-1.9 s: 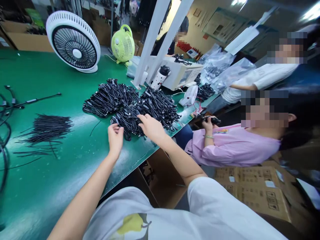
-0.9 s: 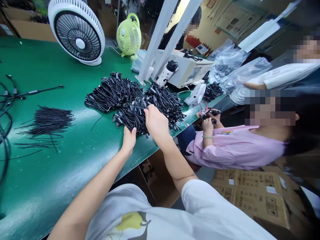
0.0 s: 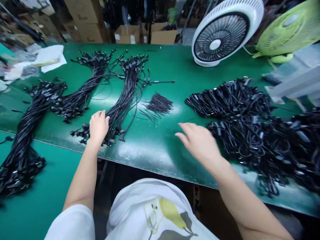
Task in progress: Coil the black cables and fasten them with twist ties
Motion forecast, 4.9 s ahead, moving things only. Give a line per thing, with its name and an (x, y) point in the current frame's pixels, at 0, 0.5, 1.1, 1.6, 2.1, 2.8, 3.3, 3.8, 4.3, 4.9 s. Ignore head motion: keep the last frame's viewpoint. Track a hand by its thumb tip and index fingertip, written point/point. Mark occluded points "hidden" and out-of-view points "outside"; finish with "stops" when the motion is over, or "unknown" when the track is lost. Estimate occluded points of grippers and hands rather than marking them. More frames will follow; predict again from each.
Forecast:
black cable with plugs: hidden hidden (99, 95) (78, 91) (111, 139) (125, 129) (137, 146) (135, 154) (138, 157) (146, 161)
left hand: (109, 117)/(107, 112) (103, 118)/(107, 119) (72, 118)/(74, 120) (42, 149)/(49, 152) (105, 149)/(111, 144) (92, 136)/(97, 139) (132, 148)/(137, 150) (125, 152)/(127, 166) (138, 163)/(137, 176) (147, 161)/(153, 166)
right hand: (178, 134)/(179, 125) (117, 109)/(120, 108) (128, 77)/(128, 77) (118, 39)/(119, 38) (118, 143)/(121, 141) (167, 139)/(163, 136) (143, 141)/(141, 139) (142, 149)/(141, 153) (140, 154)/(138, 155) (145, 141)/(141, 148)

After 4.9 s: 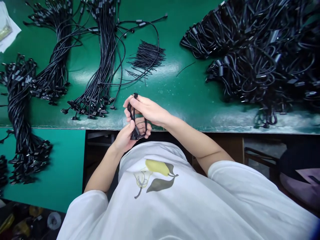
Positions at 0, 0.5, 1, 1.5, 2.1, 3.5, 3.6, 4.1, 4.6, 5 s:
black cable with plugs: (135, 118) (137, 112) (141, 111) (142, 104) (145, 108) (137, 117) (138, 117) (139, 116) (138, 99) (140, 103)
black twist tie: hidden hidden hidden hidden hidden hidden hidden (138, 119) (140, 106) (141, 109)
left hand: (135, 118)/(145, 122) (141, 114)/(145, 120) (145, 115)/(146, 121) (143, 111)/(143, 121) (150, 118)/(148, 125) (139, 119)/(135, 123) (140, 122)/(136, 124) (141, 115)/(140, 120) (139, 113)/(145, 116) (142, 120)/(143, 116)
right hand: (127, 96)/(127, 106) (125, 89)/(131, 106) (124, 86)/(131, 94) (145, 68)/(134, 91) (143, 88)/(140, 107) (135, 122)/(135, 127) (135, 125)/(138, 129) (141, 119)/(144, 121) (140, 104)/(143, 110) (141, 104)/(145, 111)

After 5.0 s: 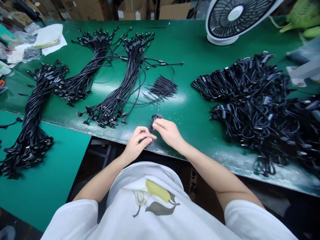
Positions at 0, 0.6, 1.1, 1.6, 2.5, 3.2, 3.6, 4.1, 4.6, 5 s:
black cable with plugs: (154, 125) (156, 126) (161, 129) (215, 113) (216, 124) stops
black cable with plugs: (174, 75) (174, 75) (174, 75) (174, 75) (137, 91) (139, 110) (135, 116) (128, 117) (139, 130) (142, 130)
left hand: (152, 140)/(153, 136) (152, 135)/(153, 134) (160, 131)/(160, 140) (132, 118)/(127, 109) (129, 96)/(130, 97) (138, 117)/(141, 116) (112, 118)/(113, 128) (116, 116)/(120, 122) (140, 125)/(144, 131) (139, 125)/(139, 138)
right hand: (152, 125)/(154, 132) (149, 126)/(145, 124) (163, 127)/(151, 123) (208, 117)/(209, 114) (152, 87)/(148, 83) (143, 123)/(147, 124) (172, 113)/(169, 115) (162, 129)/(165, 132) (153, 115)/(148, 117) (150, 123)/(143, 128)

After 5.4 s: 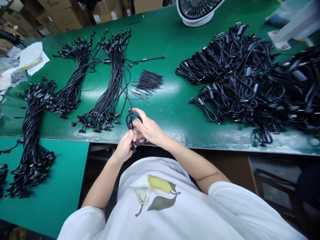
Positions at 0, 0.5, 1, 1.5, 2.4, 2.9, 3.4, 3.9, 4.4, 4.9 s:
black cable with plugs: (133, 129) (143, 131) (147, 130) (132, 124) (138, 119) (143, 133) (140, 132) (139, 134) (138, 132) (146, 125)
black twist tie: hidden hidden hidden (159, 101) (143, 129) (140, 136) (140, 134) (143, 134) (143, 130) (147, 128)
left hand: (133, 129)/(135, 141) (142, 132)/(145, 135) (149, 132)/(151, 136) (135, 127)/(136, 134) (140, 124)/(143, 123) (146, 135)/(141, 140) (141, 131)/(142, 134) (144, 134)/(149, 134) (128, 131)/(142, 135) (151, 135)/(150, 125)
right hand: (132, 122)/(131, 117) (140, 113)/(140, 126) (148, 98)/(143, 113) (156, 101)/(158, 103) (146, 131)/(147, 135) (144, 139)/(146, 138) (142, 137)/(144, 138) (144, 130)/(148, 136) (149, 127)/(150, 130) (147, 126)/(149, 132)

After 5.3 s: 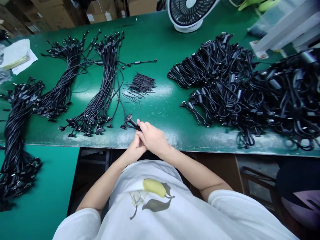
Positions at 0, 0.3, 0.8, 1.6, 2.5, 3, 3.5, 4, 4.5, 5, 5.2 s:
black cable with plugs: (135, 125) (161, 114) (193, 110) (195, 114) stops
black cable with plugs: (121, 100) (121, 100) (119, 100) (3, 97) (107, 121) (109, 129) (126, 130) (127, 136) (134, 140) (140, 138) (139, 139)
black twist tie: (138, 128) (164, 116) hidden hidden hidden hidden hidden hidden hidden hidden hidden
left hand: (153, 144)/(145, 123) (142, 133)/(142, 121) (122, 118)/(123, 117) outside (81, 122)/(88, 116) (88, 125)/(95, 122) (120, 131)/(125, 141) (127, 137)/(128, 150) (138, 148)/(140, 143) (143, 143)/(143, 148) (140, 135)/(144, 143)
right hand: (135, 132)/(137, 124) (162, 120)/(165, 122) (195, 113)/(200, 112) (108, 66)/(101, 62) (146, 129)/(147, 130) (141, 138)/(145, 140) (129, 114)/(131, 126) (129, 118)/(123, 121) (124, 117)/(125, 122) (128, 113)/(132, 120) (134, 111)/(135, 119)

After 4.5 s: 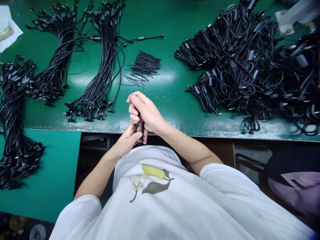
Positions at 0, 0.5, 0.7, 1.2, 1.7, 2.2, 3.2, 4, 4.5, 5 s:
black cable with plugs: (139, 123) (144, 121) (144, 121) (127, 110) (129, 109) (139, 116) (133, 114) (132, 125) (133, 121) (146, 103)
black twist tie: hidden hidden hidden (153, 76) (154, 84) (133, 119) (132, 117) (133, 124) (133, 121) (146, 110)
left hand: (144, 131)/(145, 127) (148, 126)/(147, 131) (145, 118)/(149, 127) (131, 114)/(132, 121) (131, 112)/(134, 107) (139, 120)/(139, 125) (130, 114)/(133, 116) (129, 129)/(135, 125) (128, 117)/(136, 117) (151, 118)/(146, 98)
right hand: (130, 95)/(130, 102) (134, 91)/(137, 101) (140, 90)/(140, 99) (154, 76)/(154, 77) (156, 89)/(155, 90) (135, 123)/(135, 122) (135, 117)/(137, 120) (133, 118)/(138, 124) (136, 119)/(138, 126) (145, 110)/(140, 108)

